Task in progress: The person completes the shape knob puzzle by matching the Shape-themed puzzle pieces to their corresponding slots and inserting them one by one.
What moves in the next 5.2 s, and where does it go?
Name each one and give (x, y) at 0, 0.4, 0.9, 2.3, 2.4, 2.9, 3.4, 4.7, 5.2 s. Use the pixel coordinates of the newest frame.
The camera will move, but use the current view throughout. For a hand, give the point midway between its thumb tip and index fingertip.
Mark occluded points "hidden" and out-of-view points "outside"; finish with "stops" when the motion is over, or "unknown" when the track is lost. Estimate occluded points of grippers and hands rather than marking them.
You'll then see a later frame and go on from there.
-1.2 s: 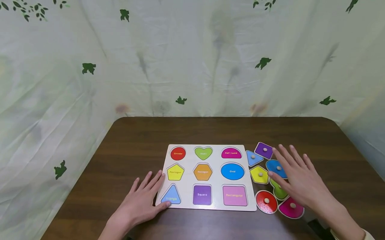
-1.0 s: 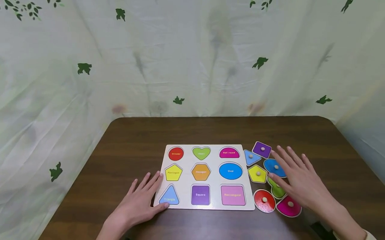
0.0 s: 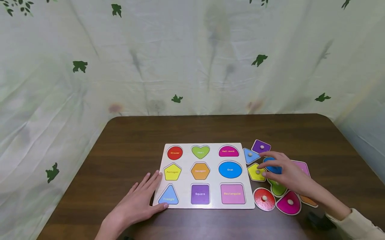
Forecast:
yellow pentagon puzzle piece: (257, 173) (257, 173) (257, 172) (231, 166) (228, 165) (213, 166) (198, 165) (172, 173) (171, 173)
right hand: (254, 172) (250, 172) (250, 173) (225, 168) (222, 167) (207, 167) (192, 165) (166, 172) (165, 173)

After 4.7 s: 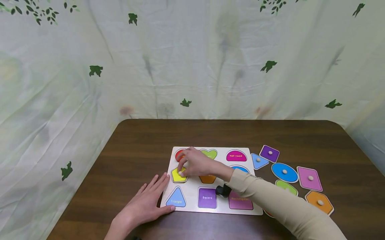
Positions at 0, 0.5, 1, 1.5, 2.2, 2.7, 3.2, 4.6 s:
right hand: (174, 174) (173, 175) (174, 172) (185, 166) (210, 164) (233, 163) (254, 178) (266, 207)

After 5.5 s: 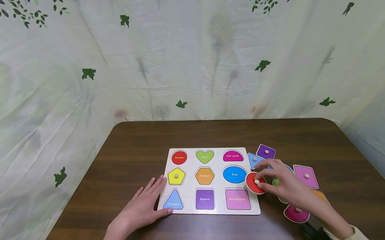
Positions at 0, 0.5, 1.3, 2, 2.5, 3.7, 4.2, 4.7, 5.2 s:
red circle puzzle piece: (256, 183) (243, 173) (220, 164) (204, 156) (193, 154) (179, 156) stops
right hand: (249, 184) (236, 174) (214, 165) (198, 157) (189, 154) (173, 155) (172, 157) (176, 154) (188, 151)

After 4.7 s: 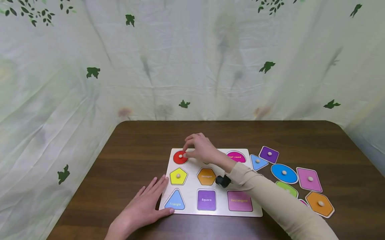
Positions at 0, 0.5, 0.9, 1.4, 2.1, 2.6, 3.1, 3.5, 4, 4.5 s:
light blue triangle puzzle piece: (257, 162) (257, 162) (257, 162) (257, 162) (257, 162) (257, 162) (259, 162) (261, 162) (251, 168) (240, 171)
right hand: (178, 154) (191, 151) (203, 150) (224, 151) (247, 159) (252, 161) (252, 163) (253, 162) (244, 167) (233, 172)

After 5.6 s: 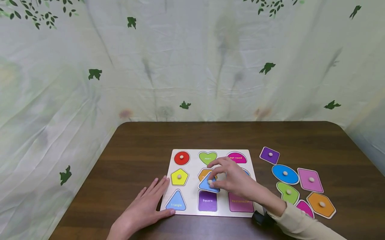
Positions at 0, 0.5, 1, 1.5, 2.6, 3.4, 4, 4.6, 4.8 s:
light blue triangle puzzle piece: (209, 183) (194, 190) (182, 195) (176, 201) stops
right hand: (203, 184) (187, 191) (175, 194) (169, 201) (184, 187) (223, 177) (252, 164) (274, 168) (277, 172)

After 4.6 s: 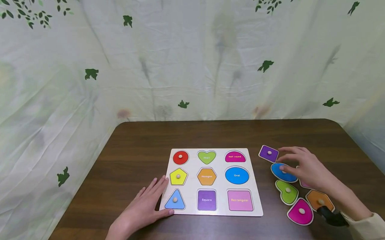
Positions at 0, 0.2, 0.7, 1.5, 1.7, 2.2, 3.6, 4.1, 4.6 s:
blue oval puzzle piece: (284, 172) (284, 172) (284, 172) (273, 171) (266, 172) (251, 173) (236, 175) stops
right hand: (272, 166) (276, 170) (277, 174) (267, 172) (260, 173) (245, 175) (232, 175) (251, 161) (260, 154)

